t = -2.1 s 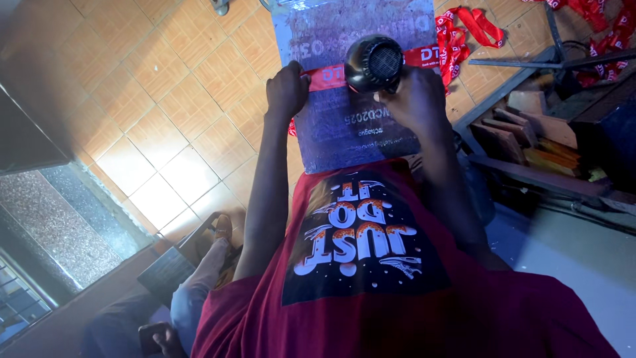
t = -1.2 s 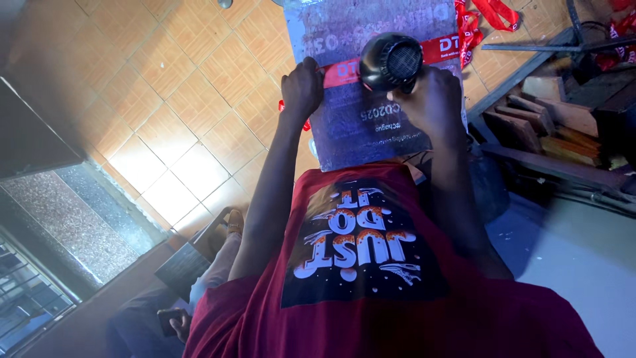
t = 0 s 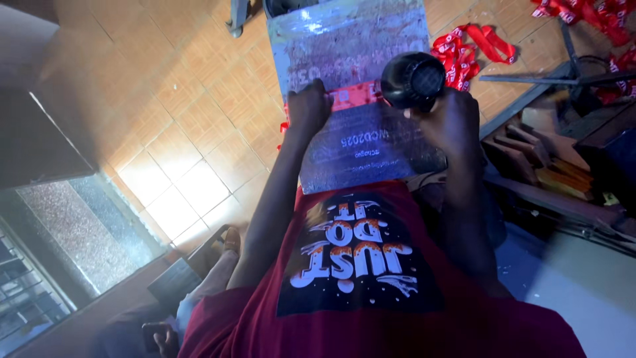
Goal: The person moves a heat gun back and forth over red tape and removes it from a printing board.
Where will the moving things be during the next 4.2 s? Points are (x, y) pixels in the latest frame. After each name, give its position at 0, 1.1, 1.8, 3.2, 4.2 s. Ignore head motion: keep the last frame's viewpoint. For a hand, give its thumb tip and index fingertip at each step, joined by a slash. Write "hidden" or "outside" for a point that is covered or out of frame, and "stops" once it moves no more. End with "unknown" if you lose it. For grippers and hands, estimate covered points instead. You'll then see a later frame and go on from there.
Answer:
black heat gun: (412, 82) (370, 96) (364, 92) (335, 97) (370, 84)
long red printed tape: (364, 93) (333, 103) (326, 102) (372, 87) (330, 102)
left hand: (329, 96)/(322, 94) (313, 113)/(298, 101) (313, 114)/(296, 100) (317, 108)/(297, 99) (302, 109)/(294, 103)
right hand: (410, 110)/(429, 109) (381, 121)/(395, 118) (370, 120)/(383, 114) (344, 124)/(357, 117) (376, 110)/(385, 109)

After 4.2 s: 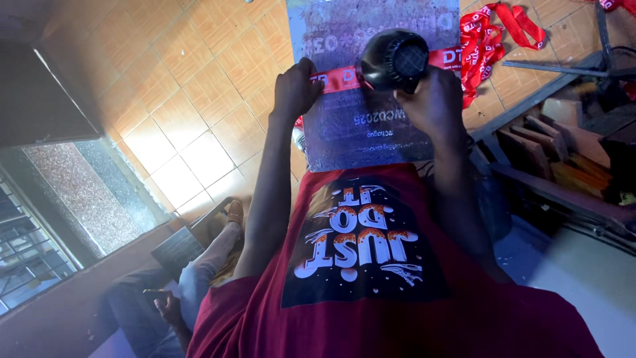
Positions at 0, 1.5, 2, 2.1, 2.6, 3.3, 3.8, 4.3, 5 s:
black heat gun: (395, 61) (401, 63) (366, 75) (358, 77) (386, 62) (362, 60) (374, 48) (392, 65) (386, 67)
long red printed tape: (349, 78) (356, 77) (402, 63) (397, 64) (437, 55) (437, 55) (437, 55) (437, 55) (339, 81)
left hand: (318, 83)/(310, 77) (322, 82)/(311, 77) (323, 82)/(312, 76) (322, 83)/(312, 76) (386, 109)/(367, 25) (367, 89)/(351, 35) (375, 78)/(362, 21) (393, 101)/(379, 41) (299, 90)/(294, 96)
right hand: (398, 90)/(408, 90) (401, 94)/(419, 84) (374, 101)/(387, 93) (368, 102)/(381, 88) (389, 91)/(405, 81) (380, 79)/(399, 72) (386, 83)/(400, 59) (398, 95)/(413, 90) (389, 97)/(403, 94)

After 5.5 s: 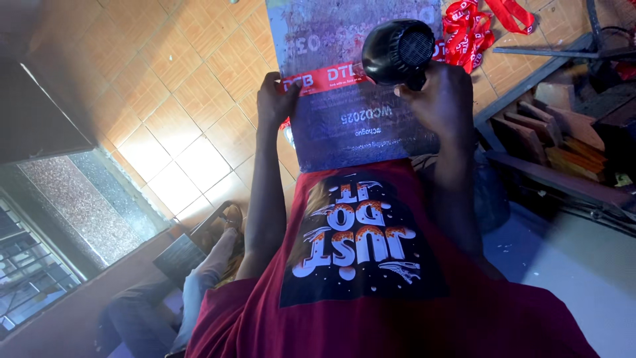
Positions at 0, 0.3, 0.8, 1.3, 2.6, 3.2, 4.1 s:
black heat gun: (397, 53) (378, 60) (408, 46) (361, 67) (381, 70) (348, 77) (387, 66)
long red printed tape: (348, 73) (336, 75) (351, 76) (325, 90) (342, 82) (391, 65) (347, 81)
left hand: (299, 81)/(284, 79) (298, 83)/(284, 86) (302, 77)/(300, 85) (309, 92)/(302, 86) (303, 80)/(301, 84) (304, 80)/(301, 83) (324, 80)/(319, 77)
right hand: (396, 88)/(415, 80) (382, 92)/(399, 86) (404, 83)/(422, 74) (371, 95)/(379, 83) (395, 98)/(406, 95) (364, 94)/(376, 96) (396, 95)/(409, 87)

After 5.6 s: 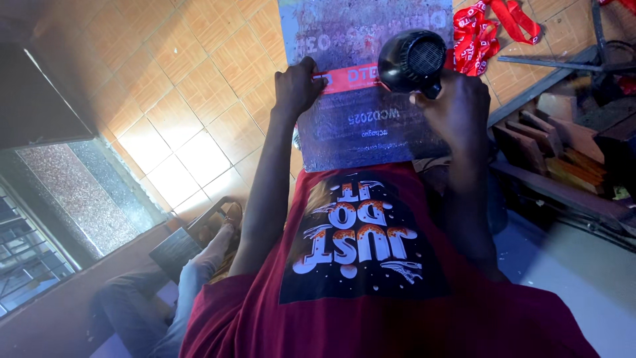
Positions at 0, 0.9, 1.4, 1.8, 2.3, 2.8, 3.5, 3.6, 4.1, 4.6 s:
black heat gun: (411, 62) (402, 64) (370, 73) (382, 60) (411, 62) (391, 60) (397, 65) (388, 64) (390, 65) (374, 74)
long red printed tape: (364, 76) (359, 75) (410, 64) (341, 77) (364, 73) (349, 79) (354, 77) (347, 80) (349, 79) (338, 80)
left hand: (322, 80)/(312, 76) (322, 79)/(312, 75) (324, 78)/(312, 74) (324, 77)/(314, 73) (343, 75)/(335, 74) (312, 89)/(303, 82) (334, 91)/(321, 74) stops
right hand: (411, 96)/(431, 88) (404, 97)/(419, 90) (379, 101)/(394, 92) (387, 90)/(400, 81) (412, 94)/(432, 88) (398, 87)/(410, 85) (402, 95)/(415, 90) (392, 95)/(409, 88) (397, 94)/(408, 88) (382, 102)/(395, 89)

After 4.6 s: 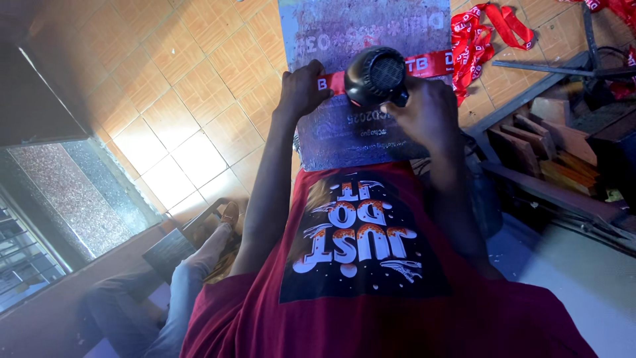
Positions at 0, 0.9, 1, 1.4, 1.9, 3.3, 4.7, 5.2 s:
black heat gun: (375, 77) (375, 63) (367, 69) (395, 63) (382, 61) (398, 67) (371, 73) (408, 66)
long red printed tape: (338, 83) (338, 82) (406, 64) (350, 80) (341, 82) (356, 78) (412, 63) (353, 77)
left hand: (332, 93)/(321, 78) (334, 90)/(321, 76) (329, 88)/(320, 78) (295, 87)/(289, 81) (316, 74)/(313, 75) (324, 81)/(316, 75) (335, 70)/(326, 76) (338, 75)/(337, 72)
right hand: (382, 105)/(395, 92) (380, 92)/(392, 85) (374, 97)/(384, 84) (404, 94)/(413, 90) (387, 92)/(402, 83) (402, 99)/(419, 92) (378, 101)/(390, 89) (410, 96)/(428, 90)

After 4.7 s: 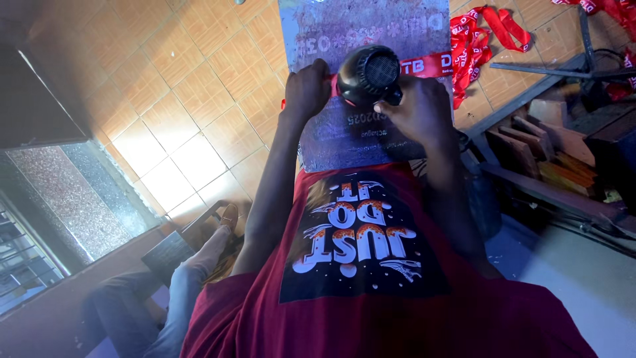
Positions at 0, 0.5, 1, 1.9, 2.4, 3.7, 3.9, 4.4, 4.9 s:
black heat gun: (369, 77) (405, 70) (374, 64) (354, 70) (379, 76) (401, 60) (383, 65) (378, 69) (365, 76)
long red printed tape: (409, 67) (351, 81) (327, 88) (402, 65) (340, 84) (357, 77) (342, 78) (340, 81) (404, 68)
left hand: (333, 73)/(324, 79) (336, 78)/(335, 75) (313, 92)/(307, 85) (320, 97)/(304, 79) (319, 98)/(303, 80) (332, 77)/(329, 79) (308, 80)/(305, 80) (322, 91)/(310, 77) (324, 88)/(312, 75)
right hand: (375, 104)/(388, 92) (407, 99)/(425, 93) (379, 92)/(394, 86) (366, 96)/(376, 87) (386, 104)/(397, 96) (399, 92)/(417, 85) (386, 96)/(402, 86) (383, 99)/(399, 94) (371, 104)/(384, 94)

